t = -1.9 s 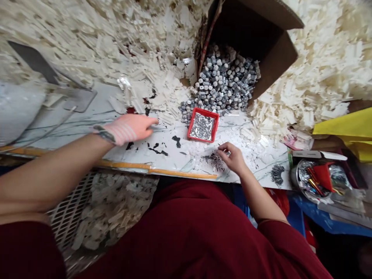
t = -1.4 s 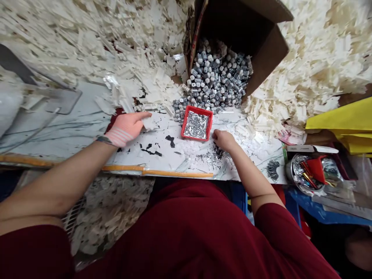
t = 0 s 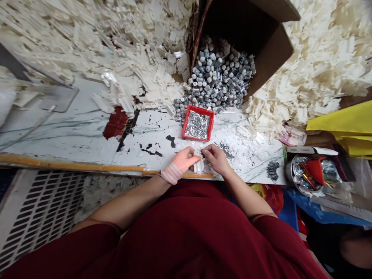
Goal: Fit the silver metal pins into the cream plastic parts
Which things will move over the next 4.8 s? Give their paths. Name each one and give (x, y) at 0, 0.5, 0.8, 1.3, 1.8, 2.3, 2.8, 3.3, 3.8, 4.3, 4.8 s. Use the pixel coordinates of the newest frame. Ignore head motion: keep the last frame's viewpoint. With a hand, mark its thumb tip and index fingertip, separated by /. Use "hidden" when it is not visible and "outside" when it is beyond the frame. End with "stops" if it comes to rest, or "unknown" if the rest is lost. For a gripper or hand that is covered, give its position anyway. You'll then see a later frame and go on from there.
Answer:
cream plastic housing: (198, 161) (198, 161) (198, 163) (196, 161) (197, 162) (179, 163) (183, 165) (190, 163) (196, 163) stops
left hand: (201, 157)/(196, 157) (202, 156)/(197, 156) (201, 159)/(196, 158) (200, 156)/(195, 155) (200, 159)/(194, 158) (182, 157)/(181, 155) (188, 160)/(186, 157) (194, 159)/(191, 158) (198, 160)/(194, 158) (200, 159)/(195, 157) (201, 158)/(196, 156)
right hand: (203, 151)/(203, 154) (203, 150)/(204, 153) (203, 152)/(204, 154) (214, 142)/(213, 141) (202, 155)/(203, 157) (207, 153)/(207, 155) (204, 150)/(205, 153) (205, 152)/(204, 153) (203, 155)/(203, 156) (205, 154)/(205, 156) (225, 142)/(223, 142)

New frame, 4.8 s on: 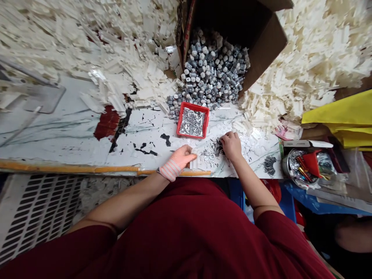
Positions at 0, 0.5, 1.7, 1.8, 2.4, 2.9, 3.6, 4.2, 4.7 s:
cream plastic housing: (194, 160) (195, 160) (194, 160) (194, 161) (194, 158) (192, 161) (196, 151) (198, 156) (199, 153)
small grey-white cylinder: hidden hidden hidden hidden hidden hidden (190, 140) (195, 146) (195, 143)
left hand: (197, 156)/(192, 154) (199, 156)/(193, 154) (198, 156)/(196, 152) (198, 156)/(197, 151) (198, 152)/(198, 151) (194, 158)/(192, 154) (197, 144)/(192, 141) (201, 151)/(196, 147) (202, 148)/(199, 143)
right hand: (221, 138)/(220, 139) (200, 150)/(201, 150) (227, 128)/(227, 128) (232, 126)/(231, 126) (195, 152)/(196, 153) (216, 110)/(213, 106) (198, 144)/(198, 143) (235, 122)/(235, 120) (205, 145)/(204, 135)

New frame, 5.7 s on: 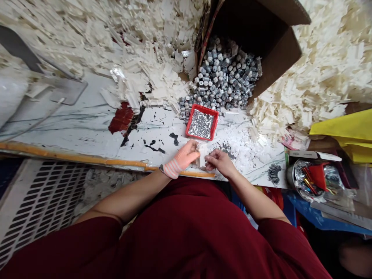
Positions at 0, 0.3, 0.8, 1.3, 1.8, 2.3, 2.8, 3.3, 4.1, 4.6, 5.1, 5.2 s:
cream plastic housing: (202, 157) (203, 157) (201, 148) (203, 151) (200, 153) hidden hidden hidden hidden hidden hidden hidden
cream plastic housing: hidden hidden hidden hidden hidden hidden (145, 112) (199, 162) (194, 165) (197, 166) stops
flat cream plastic cover: (203, 154) (204, 155) (201, 146) (203, 150) (200, 151) hidden hidden hidden hidden hidden hidden hidden
silver metal pin: hidden hidden hidden hidden hidden hidden hidden (204, 150) (201, 157) (203, 158) hidden hidden
left hand: (202, 155)/(201, 149) (208, 156)/(206, 152) (203, 149)/(201, 141) (203, 152)/(203, 145) (202, 153)/(203, 145) (151, 108)/(138, 100) (149, 113)/(144, 107) (204, 158)/(202, 158) (199, 161)/(197, 161) (201, 164)/(197, 162) (202, 162)/(200, 159) (203, 160)/(201, 158)
right hand: (205, 157)/(210, 159) (207, 151)/(210, 157) (197, 158)/(207, 158) (195, 161)/(202, 151) (193, 161)/(201, 155) (237, 137)/(238, 137) (220, 137)/(217, 134) (208, 151)/(207, 151) (202, 159)/(203, 160) (208, 158)/(208, 157) (227, 149)/(222, 147) (224, 149)/(220, 147)

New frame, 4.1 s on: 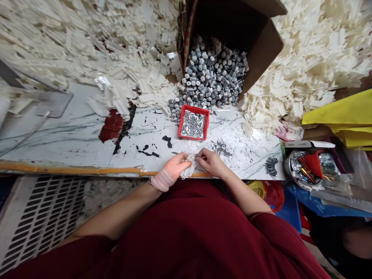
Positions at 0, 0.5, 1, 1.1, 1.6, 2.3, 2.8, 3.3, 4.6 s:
cream plastic housing: (188, 166) (192, 167) (191, 166) (191, 165) (194, 162) (179, 161) (181, 162) (191, 162) (195, 159)
left hand: (193, 161)/(191, 161) (195, 164)/(192, 162) (197, 161)/(195, 159) (198, 160)/(195, 158) (196, 158)/(191, 156) (183, 156)/(183, 154) (184, 156)/(184, 154) (193, 158)/(189, 157) (198, 155)/(193, 154)
right hand: (197, 159)/(198, 160) (203, 157)/(203, 156) (222, 146)/(217, 145) (219, 147)/(214, 145) (198, 154)/(198, 156) (193, 156)/(192, 153) (206, 148)/(205, 148) (197, 155)/(197, 156) (203, 142)/(204, 145)

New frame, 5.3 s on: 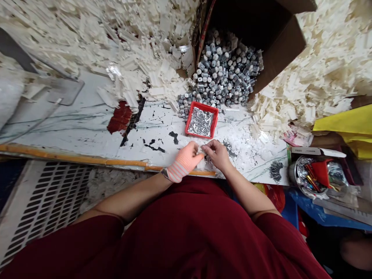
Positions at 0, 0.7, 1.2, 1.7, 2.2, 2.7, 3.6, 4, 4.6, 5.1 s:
small grey-white cylinder: hidden hidden hidden (226, 111) (198, 141) (201, 145) (201, 142) (196, 142) hidden hidden
flat cream plastic cover: hidden hidden hidden hidden hidden hidden (212, 140) (206, 149) (202, 148) (200, 150)
left hand: (203, 154)/(198, 152) (205, 150)/(205, 148) (202, 156)/(205, 151) (201, 154)/(200, 150) (205, 146)/(199, 141) (207, 150)/(201, 146) (206, 147)/(201, 143) (200, 147)/(197, 144) (203, 152)/(201, 144) (204, 153)/(202, 144)
right hand: (202, 147)/(206, 150) (211, 141)/(210, 143) (205, 148)/(207, 143) (222, 115)/(222, 110) (207, 147)/(204, 140) (227, 134)/(227, 137) (216, 141)/(216, 142) (209, 154)/(211, 153) (205, 153)/(210, 155) (203, 147)/(207, 153)

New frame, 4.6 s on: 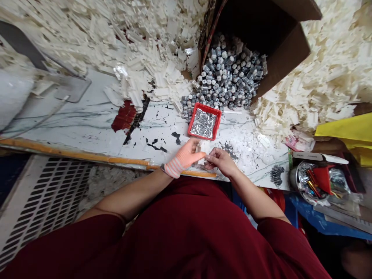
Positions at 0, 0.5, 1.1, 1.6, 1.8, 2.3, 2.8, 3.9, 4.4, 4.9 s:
cream plastic housing: (202, 155) (202, 153) (203, 149) (180, 155) hidden hidden hidden hidden hidden hidden
cream plastic housing: hidden hidden hidden hidden hidden (142, 112) (197, 160) (202, 162) (198, 160) (201, 161)
flat cream plastic cover: (205, 150) (203, 151) (203, 148) (181, 154) hidden hidden hidden hidden hidden hidden
left hand: (205, 154)/(203, 146) (206, 154)/(205, 146) (201, 148)/(201, 140) (181, 160)/(182, 154) (135, 116)/(141, 115) (148, 111)/(141, 113) (202, 155)/(199, 156) (206, 157)/(202, 157) (201, 155)/(197, 154) (203, 156)/(199, 154)
right hand: (208, 154)/(212, 157) (206, 149)/(209, 154) (197, 159)/(205, 147) (190, 168)/(195, 154) (217, 144)/(218, 140) (234, 150)/(232, 149) (225, 145)/(222, 144) (208, 153)/(208, 154) (220, 141)/(217, 139) (206, 151)/(206, 153)

